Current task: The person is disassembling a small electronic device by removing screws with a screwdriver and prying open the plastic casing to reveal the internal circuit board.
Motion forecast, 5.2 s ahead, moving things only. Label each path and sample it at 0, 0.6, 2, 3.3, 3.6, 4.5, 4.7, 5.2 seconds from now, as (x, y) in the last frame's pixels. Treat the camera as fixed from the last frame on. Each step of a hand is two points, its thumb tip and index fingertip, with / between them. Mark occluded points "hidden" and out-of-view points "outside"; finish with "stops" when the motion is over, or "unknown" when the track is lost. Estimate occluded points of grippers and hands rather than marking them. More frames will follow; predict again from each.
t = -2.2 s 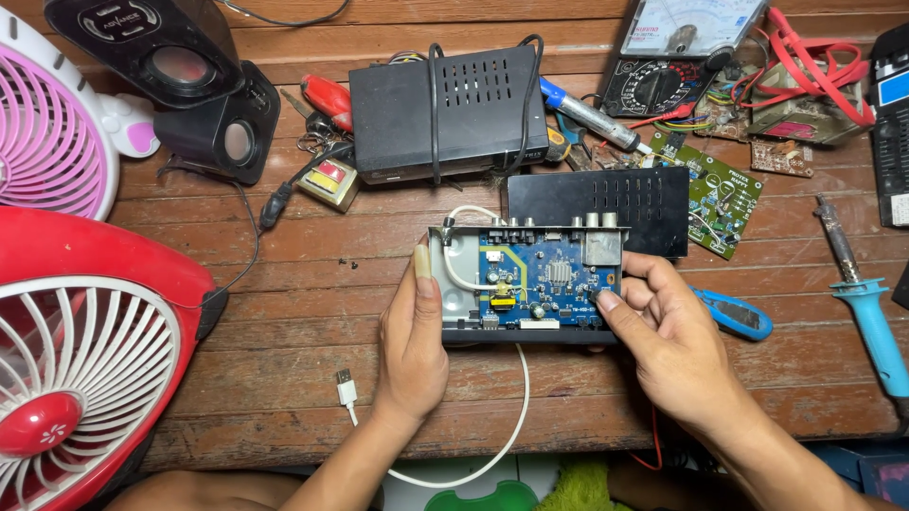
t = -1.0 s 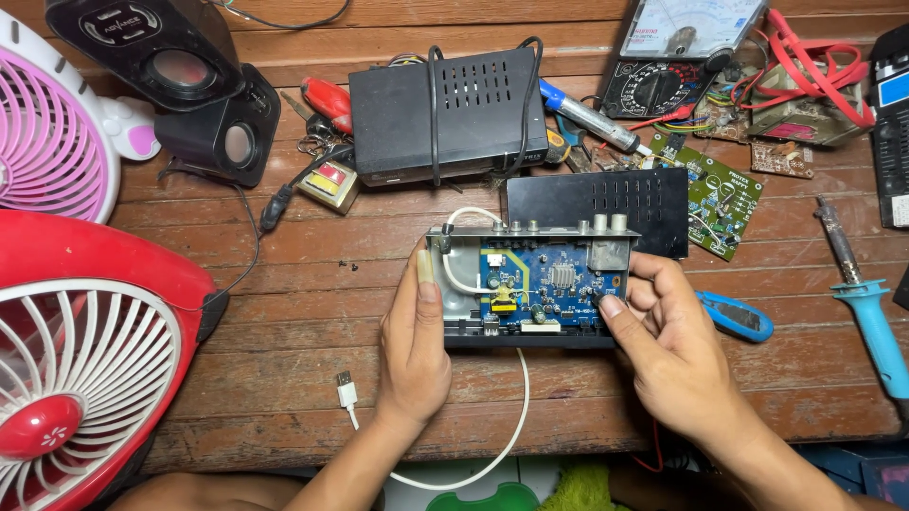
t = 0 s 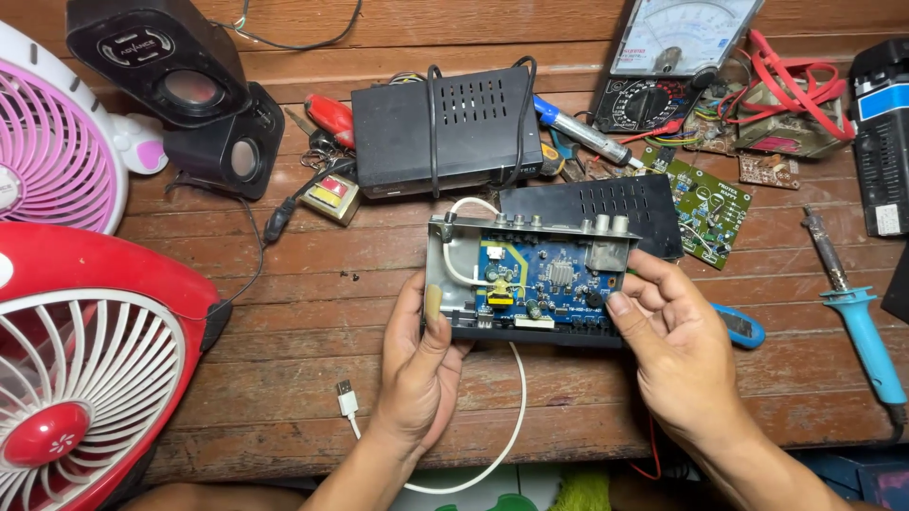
open metal set-top box chassis with blue circuit board: (528, 278) (527, 279) (462, 299) stops
black plastic front panel: (531, 336) (531, 334) (434, 351) stops
black vented metal cover: (592, 209) (592, 209) (586, 225) (663, 244) (781, 217) (769, 203) (799, 191) (751, 215)
left hand: (447, 314)/(445, 264) (436, 305)/(457, 274) (432, 307)/(435, 266) (418, 302)/(414, 263) (422, 301)/(419, 263) (426, 303)/(427, 266) (426, 302)/(435, 271) (430, 301)/(423, 261)
right hand: (615, 304)/(628, 256) (645, 289)/(629, 255) (606, 293)/(633, 168) (663, 314)/(694, 186) (769, 289)/(829, 163) (767, 268)/(803, 189) (790, 257)/(862, 151) (769, 268)/(788, 164)

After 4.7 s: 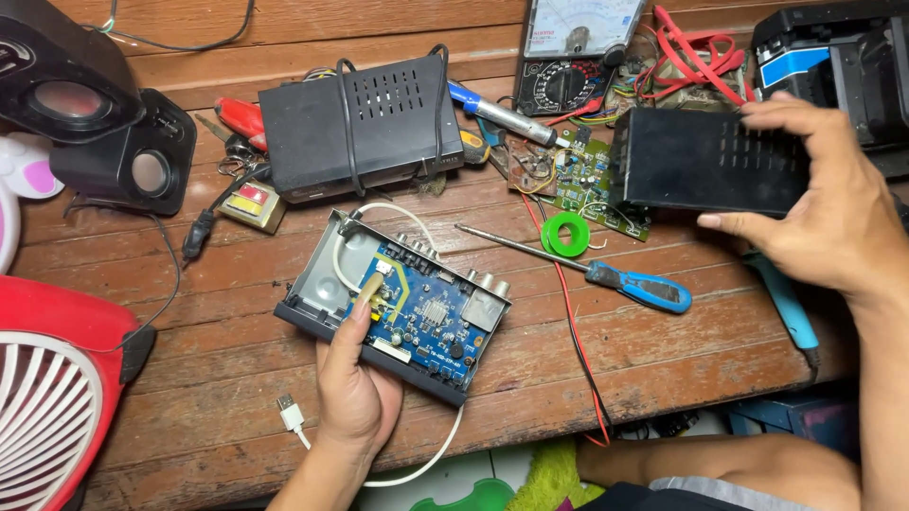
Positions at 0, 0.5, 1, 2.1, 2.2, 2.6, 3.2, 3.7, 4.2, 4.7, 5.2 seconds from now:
black vented metal cover: (712, 162) (674, 188) (703, 188) (671, 182) (687, 176) (735, 176) (686, 172) stops
light blue soldering iron: (766, 270) (766, 270) (766, 270) (766, 270) (766, 270) (766, 270) (766, 270) (760, 271) (787, 278) (779, 230) (779, 269)
left hand: (363, 306)/(372, 272) (367, 304)/(359, 263) (370, 303)/(364, 264) (371, 304)/(372, 266) (369, 305)/(376, 270) (373, 305)/(365, 265) (372, 305)/(360, 261) (371, 306)/(359, 264) (369, 305)/(355, 262) (372, 304)/(362, 262) (373, 306)/(364, 264)
right hand: (708, 226)/(761, 120) (692, 238)/(699, 137) (730, 224)/(727, 130) (683, 232)/(667, 144) (699, 231)/(685, 129) (742, 223)/(741, 135) (693, 227)/(692, 129) (745, 294)/(782, 285) (776, 304)/(797, 298) (765, 249)/(792, 245) (757, 287)/(785, 264)

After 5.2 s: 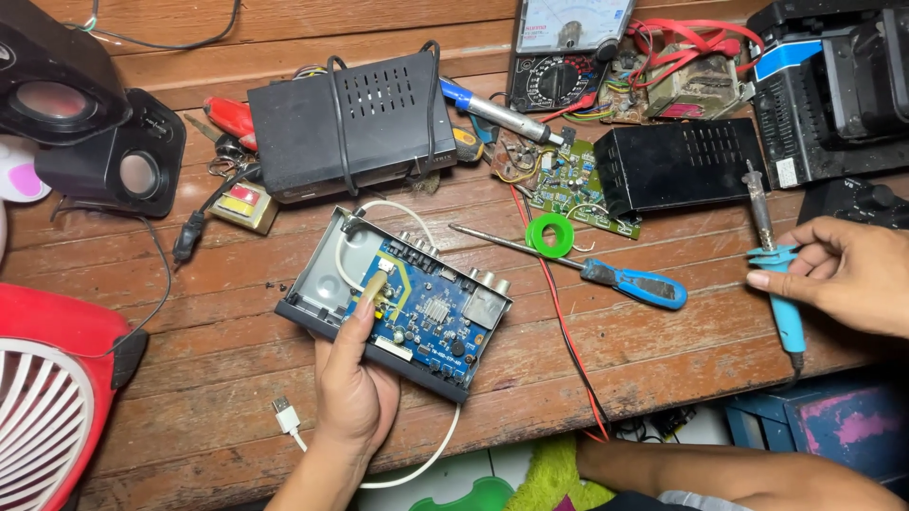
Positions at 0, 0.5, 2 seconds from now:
light blue soldering iron: (774, 261) (892, 192) (755, 220)
left hand: (367, 304)/(357, 262) (368, 303)/(358, 261) (370, 304)/(376, 268)
right hand: (753, 279)/(780, 255) (791, 257)/(805, 252) (726, 255)/(771, 224)

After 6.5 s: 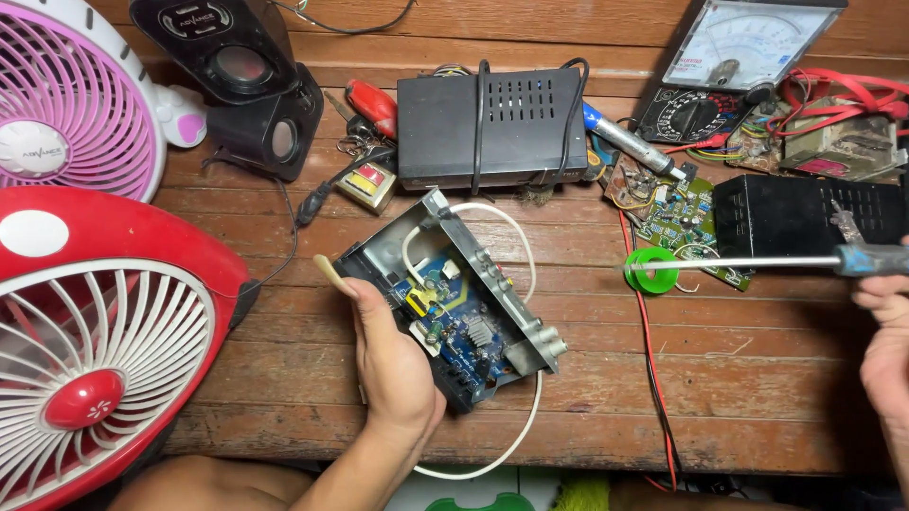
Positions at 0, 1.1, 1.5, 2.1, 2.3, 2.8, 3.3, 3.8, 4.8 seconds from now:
open metal set-top box chassis with blue circuit board: (452, 305) (504, 277) (500, 265) (498, 263) (505, 264) (506, 269) (510, 266) (506, 268) (503, 263)
black plastic front panel: (402, 341) (486, 332) (485, 322) (484, 320) (492, 322) (488, 323) (493, 320) (487, 322) (487, 323)
blue-handled screwdriver: (831, 261) (674, 267) (667, 275) (730, 280) stops
left hand: (346, 288)/(341, 261) (443, 295)/(439, 250) (444, 286)/(438, 241) (435, 280)/(451, 238) (440, 282)/(455, 241) (442, 280)/(463, 245) (462, 266)/(460, 234) (471, 266)/(459, 231) (475, 280)/(452, 233)
right hand: (880, 293)/(894, 262) (722, 301)/(764, 273) (704, 322)/(749, 280) (582, 374)/(617, 316) (572, 356)/(618, 316) (573, 357)/(610, 323) (572, 347)/(613, 328) (565, 356)/(594, 330) (596, 335)/(594, 298)

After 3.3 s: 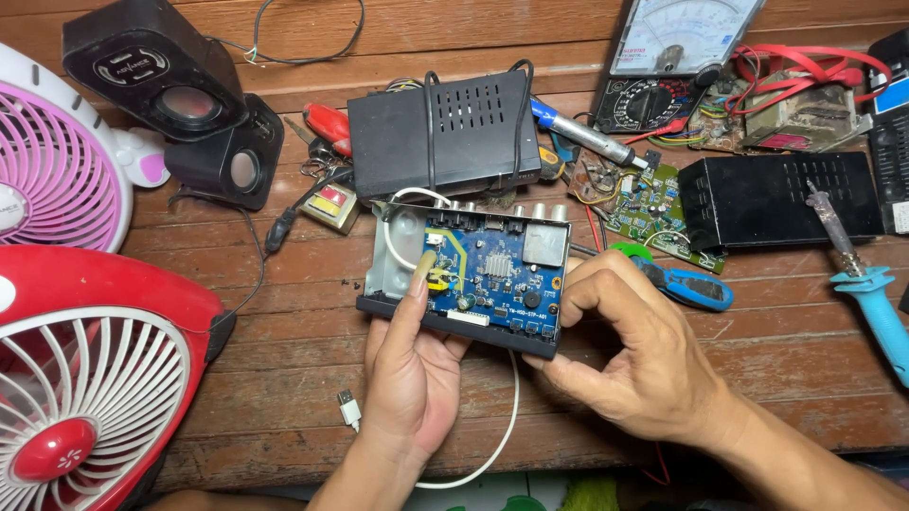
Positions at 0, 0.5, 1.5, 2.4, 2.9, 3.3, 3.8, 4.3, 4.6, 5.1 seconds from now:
open metal set-top box chassis with blue circuit board: (469, 274) (464, 276) (463, 272) (537, 365) (521, 354) (494, 326) (489, 327) (497, 324) (511, 321) (453, 289)
black plastic front panel: (456, 329) (450, 332) (451, 333) (625, 397) (561, 305) (520, 278) (513, 280) (520, 275) (535, 267) (513, 259)
left hand: (422, 278)/(423, 246) (431, 278)/(421, 243) (433, 292)/(413, 246) (521, 366)/(482, 303) (540, 406)/(453, 331) (471, 340)/(494, 346) (496, 360)/(513, 372) (480, 346)/(500, 361) (489, 349)/(467, 326) (398, 261)/(396, 228)
right hand: (533, 350)/(569, 328) (527, 359)/(551, 332) (560, 335)/(558, 297) (630, 295)/(583, 289) (650, 293)/(620, 258) (607, 337)/(608, 298) (599, 328)/(603, 318) (608, 318)/(597, 296) (628, 335)/(620, 257) (564, 376)/(563, 270)

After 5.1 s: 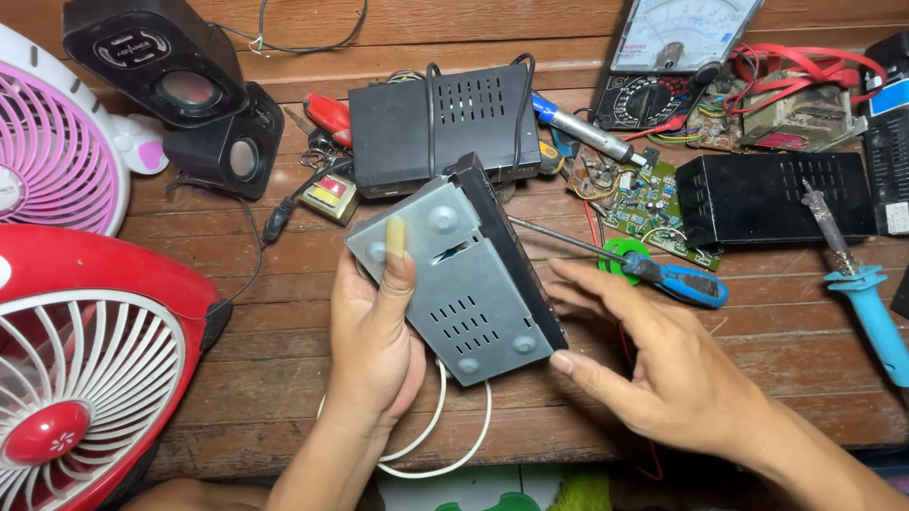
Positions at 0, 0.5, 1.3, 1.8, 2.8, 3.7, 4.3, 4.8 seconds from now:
open metal set-top box chassis with blue circuit board: (452, 281) (468, 269) (470, 266) (475, 271) (474, 273) (517, 293) (423, 250) (387, 331)
black plastic front panel: (511, 251) (521, 241) (516, 226) (519, 226) (535, 225) (606, 271) (619, 249) (581, 269)
left hand: (397, 251)/(395, 219) (444, 271)/(417, 229) (468, 286)/(418, 225) (494, 301)/(423, 240) (486, 301)/(419, 232) (514, 341)/(470, 254) (373, 263)/(368, 218) (338, 278)/(428, 263)
right hand: (561, 369)/(561, 264) (564, 351)/(551, 270) (579, 322)/(581, 274) (589, 314)/(590, 274) (610, 307)/(599, 261) (587, 324)/(587, 277) (618, 302)/(632, 247) (605, 309)/(616, 242)

